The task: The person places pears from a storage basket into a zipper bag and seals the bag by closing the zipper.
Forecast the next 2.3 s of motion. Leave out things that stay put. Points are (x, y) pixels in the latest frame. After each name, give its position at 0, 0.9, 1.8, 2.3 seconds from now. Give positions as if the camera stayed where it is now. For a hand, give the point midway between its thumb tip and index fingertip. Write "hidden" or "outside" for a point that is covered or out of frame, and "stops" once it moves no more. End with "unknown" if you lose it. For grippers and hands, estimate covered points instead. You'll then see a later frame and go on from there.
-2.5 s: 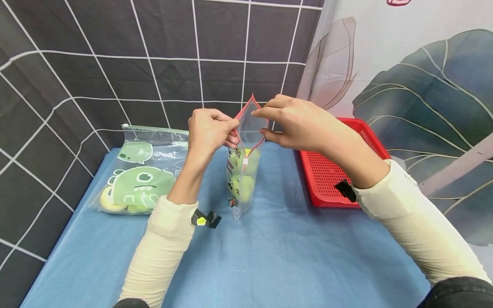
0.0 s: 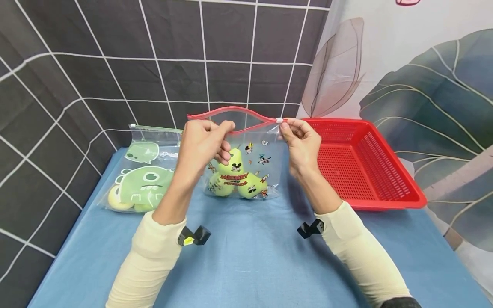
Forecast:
left hand: (236, 132) (280, 121) (288, 130) (269, 132)
right hand: (286, 122) (290, 127) (287, 131) (290, 135)

